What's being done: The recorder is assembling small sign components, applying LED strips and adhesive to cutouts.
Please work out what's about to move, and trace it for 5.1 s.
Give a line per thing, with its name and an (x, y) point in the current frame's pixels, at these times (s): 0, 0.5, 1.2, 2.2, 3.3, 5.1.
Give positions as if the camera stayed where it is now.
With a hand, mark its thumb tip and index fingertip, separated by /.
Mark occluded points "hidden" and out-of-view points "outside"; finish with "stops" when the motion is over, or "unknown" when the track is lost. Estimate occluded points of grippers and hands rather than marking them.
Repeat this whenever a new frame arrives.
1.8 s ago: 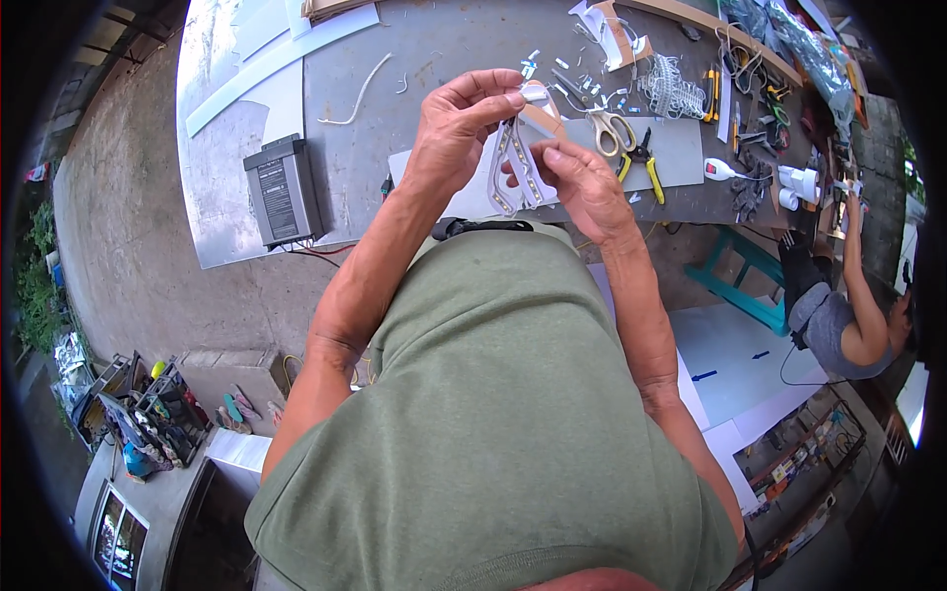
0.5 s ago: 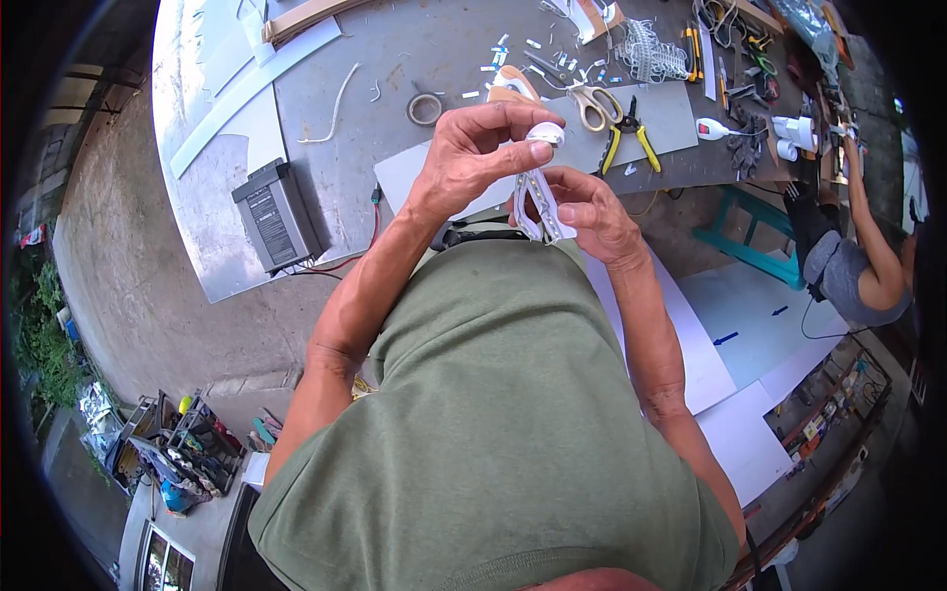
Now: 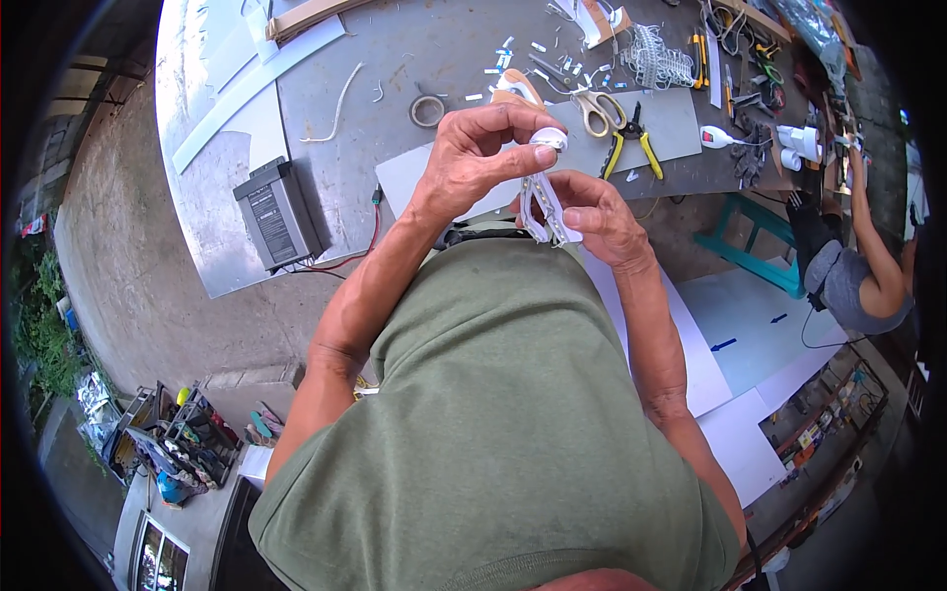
flat white cutout with LED strips: (545, 189) (613, 160) (643, 186) (505, 149) (496, 140) (515, 173)
white letter shell with tan face: (516, 90) (516, 90) (539, 103) (505, 167) (492, 153) (346, 81)
left hand: (545, 158)/(553, 132) (540, 151)/(523, 129) (549, 143)/(554, 118) (455, 137)/(459, 139) (470, 158)/(461, 134) (500, 202)/(477, 125)
right hand: (570, 218)/(528, 185) (630, 194)/(601, 159) (651, 209)/(637, 182) (539, 171)/(539, 137) (522, 165)/(520, 133) (537, 161)/(541, 123)

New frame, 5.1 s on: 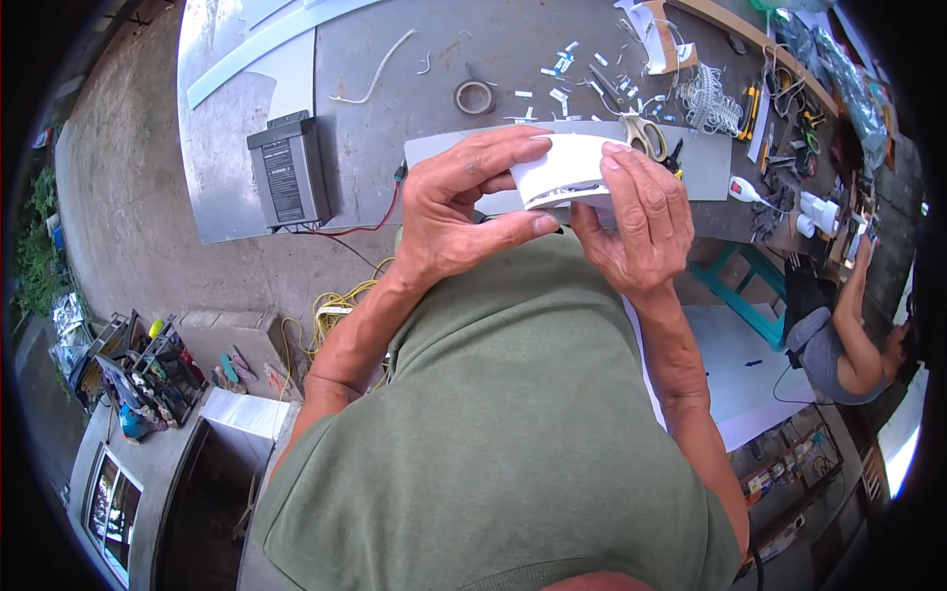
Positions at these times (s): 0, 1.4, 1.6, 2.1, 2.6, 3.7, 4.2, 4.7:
flat white cutout with LED strips: (567, 199) (591, 200) (563, 188) (556, 218) (565, 237) (559, 181) (556, 139) (536, 144)
white letter shell with tan face: (562, 168) (580, 173) (554, 164) (556, 182) (553, 195) (538, 195) (552, 152) (537, 153)
left hand: (545, 226)/(544, 142) (574, 217)/(575, 142) (557, 204)/(556, 136) (540, 222)/(556, 145) (542, 227)/(564, 157) (533, 149)/(539, 108) (523, 127)/(513, 103) (514, 152)/(498, 126)
right hand: (587, 189)/(607, 157) (593, 198)/(622, 165) (577, 197)/(599, 158) (575, 216)/(586, 154) (587, 215)/(585, 163) (598, 155)/(571, 138) (552, 167)/(582, 125) (548, 168)/(564, 135)

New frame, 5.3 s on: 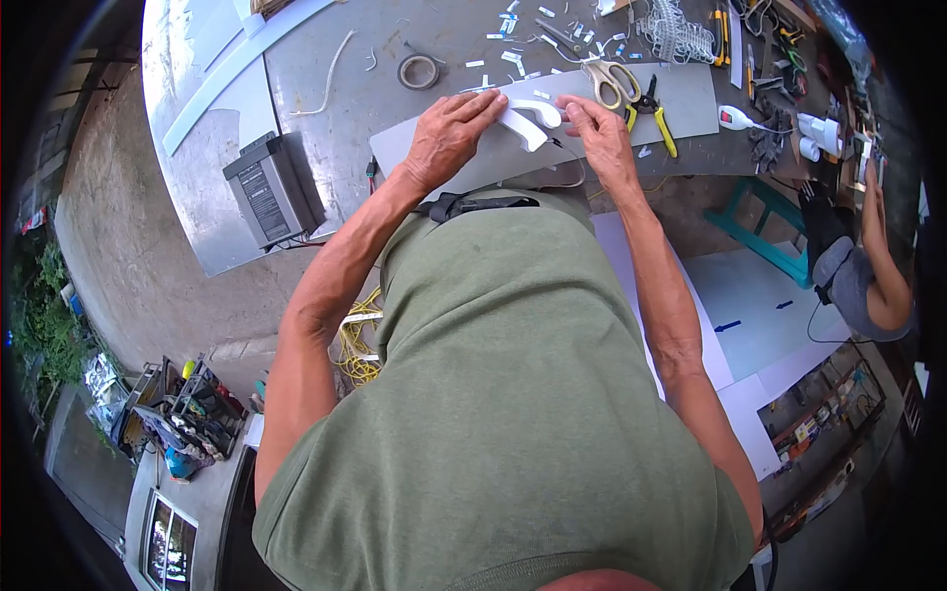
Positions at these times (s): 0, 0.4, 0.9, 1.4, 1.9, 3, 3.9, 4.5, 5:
flat white cutout with LED strips: (516, 118) (519, 118) (514, 111) (514, 145) (524, 168) (522, 166) (523, 174) (512, 172) (506, 172)
white letter shell with tan face: (518, 126) (520, 125) (515, 120) (513, 168) (522, 192) (524, 196) (525, 203) (515, 198) (509, 197)
left hand: (476, 123)/(504, 98) (478, 127)/(504, 97) (476, 125)/(505, 96) (491, 160)/(501, 135) (490, 186)/(506, 153) (488, 185)/(501, 157) (489, 194)/(504, 163) (491, 214)/(501, 160) (490, 219)/(473, 165)
right hand: (562, 107)/(560, 96) (549, 115)/(550, 105) (525, 136)/(526, 108) (527, 171)/(529, 140) (534, 200)/(536, 161) (582, 182)/(574, 164) (553, 227)/(562, 182) (538, 224)/(532, 170) (536, 207)/(516, 171)

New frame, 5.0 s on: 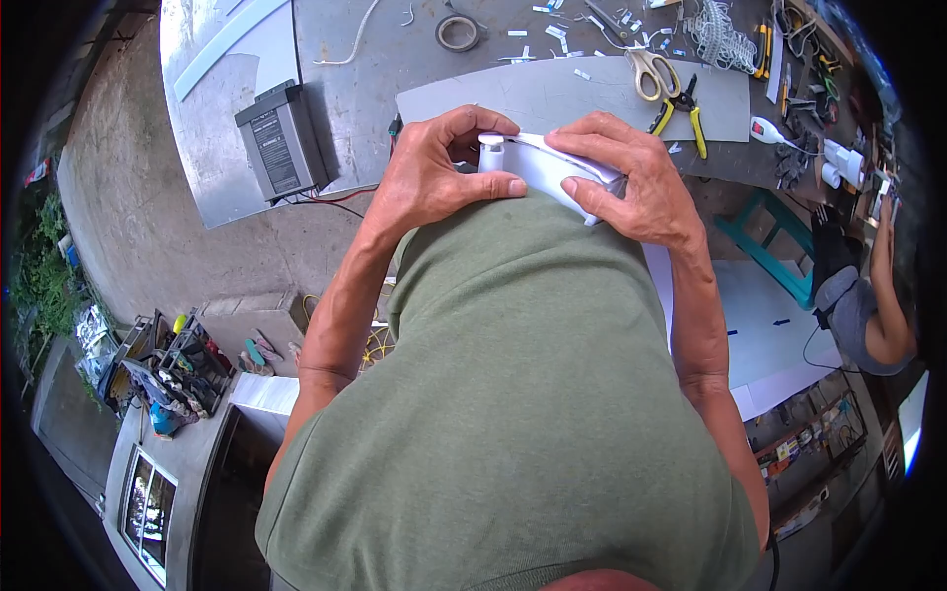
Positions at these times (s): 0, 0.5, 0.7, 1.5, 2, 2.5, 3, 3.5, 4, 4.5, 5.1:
flat white cutout with LED strips: (545, 145) (544, 143) (545, 141) (551, 130) (562, 130) (564, 138) (611, 160) (599, 188) (579, 214) (575, 232) (574, 198)
white letter shell with tan face: (545, 171) (543, 168) (542, 166) (570, 173) (587, 178) (592, 191) (595, 186) (602, 153) (580, 180) (575, 199) (576, 165)
left hand: (523, 191)/(509, 134) (517, 184)/(500, 128) (510, 177)/(488, 119) (523, 161)/(519, 107) (531, 158)/(544, 100) (538, 171)/(546, 109) (544, 167)/(562, 130) (563, 229)/(582, 85) (561, 235)/(577, 139) (544, 245)/(568, 159) (543, 222)/(552, 138)
right hand: (573, 185)/(555, 146) (566, 181)/(554, 144) (567, 181)/(555, 141) (563, 142)/(558, 119) (552, 139)/(542, 107) (552, 156)/(550, 122) (615, 150)/(575, 111) (608, 201)/(616, 117) (594, 223)/(606, 146) (593, 234)/(604, 164) (596, 215)/(625, 181)

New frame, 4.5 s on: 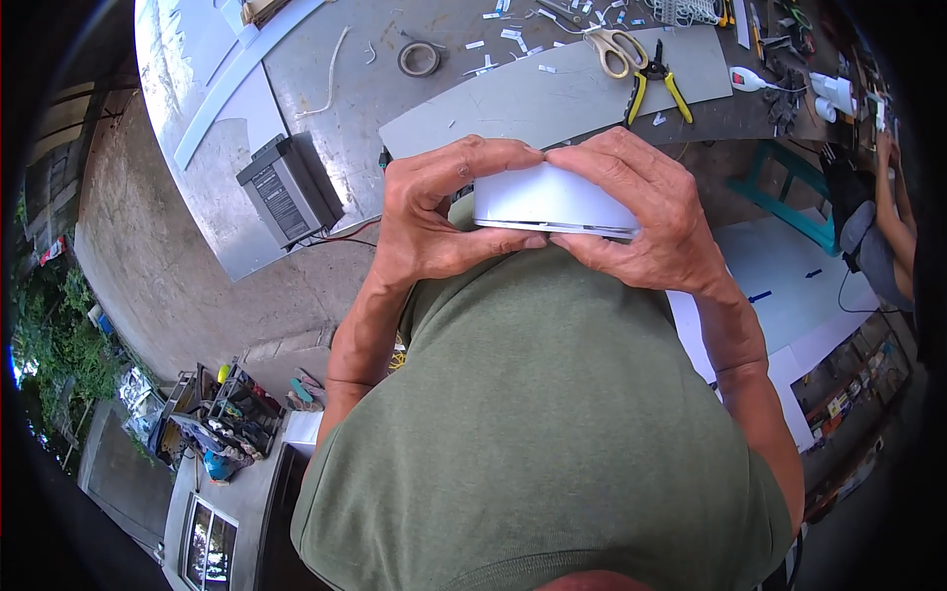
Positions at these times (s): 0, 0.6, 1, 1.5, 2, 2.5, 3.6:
flat white cutout with LED strips: (552, 229) (546, 196) (543, 201) (533, 199) (536, 211) (533, 215) (545, 222)
white letter shell with tan face: (546, 197) (541, 164) (540, 168) (534, 167) (536, 176) (535, 184) (537, 190)
left hand: (529, 246)/(531, 160) (523, 225)/(514, 143) (518, 230)/(510, 154) (512, 225)/(506, 151) (517, 236)/(510, 160) (517, 241)/(513, 170) (535, 248)/(526, 154)
right hand: (571, 227)/(561, 158) (573, 208)/(588, 168) (578, 215)/(594, 196) (576, 215)/(589, 196) (581, 225)/(596, 211) (575, 228)/(589, 210) (565, 223)/(569, 174)

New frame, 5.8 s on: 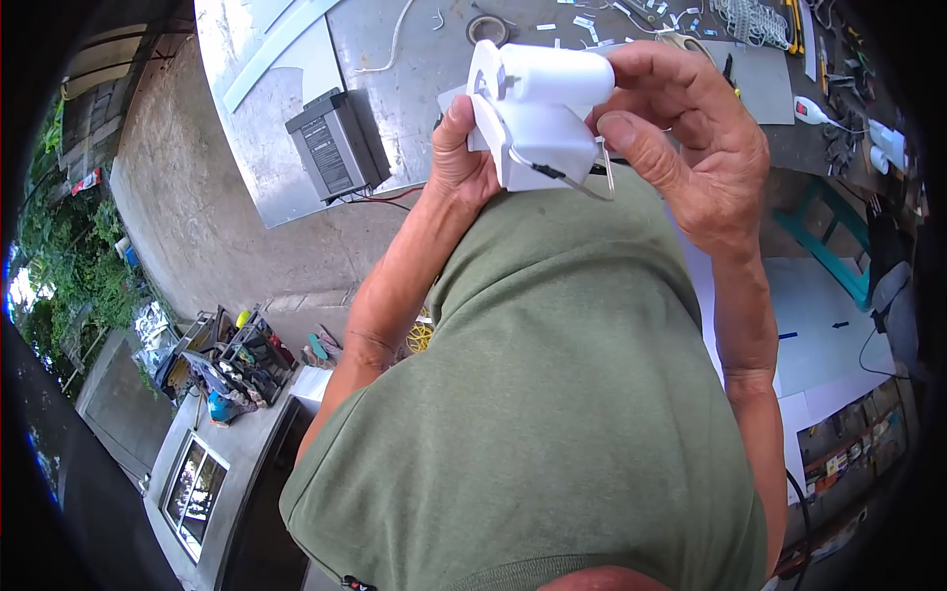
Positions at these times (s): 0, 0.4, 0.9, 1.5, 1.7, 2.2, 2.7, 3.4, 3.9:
flat white cutout with LED strips: (487, 112) (496, 112) (530, 124) (555, 70) (574, 70) (591, 80) (595, 107) (580, 259) (579, 272)
white letter shell with tan face: (545, 115) (553, 118) (581, 139) (572, 94) (581, 98) (587, 109) (591, 126) (586, 220) (583, 233)
left hand: (460, 99)/(526, 66) (455, 102)/(532, 68) (486, 110)/(551, 87) (500, 72)/(553, 75) (520, 68)/(562, 84) (536, 79)/(565, 85) (559, 109)/(569, 110) (579, 282)/(584, 175) (592, 289)/(594, 187)
right hand: (613, 123)/(611, 52) (624, 113)/(612, 58) (685, 92)/(625, 43) (680, 54)/(615, 10) (669, 15)/(610, 20) (667, 50)/(626, 34) (663, 89)/(641, 68) (650, 283)/(652, 277) (636, 283)/(642, 265)

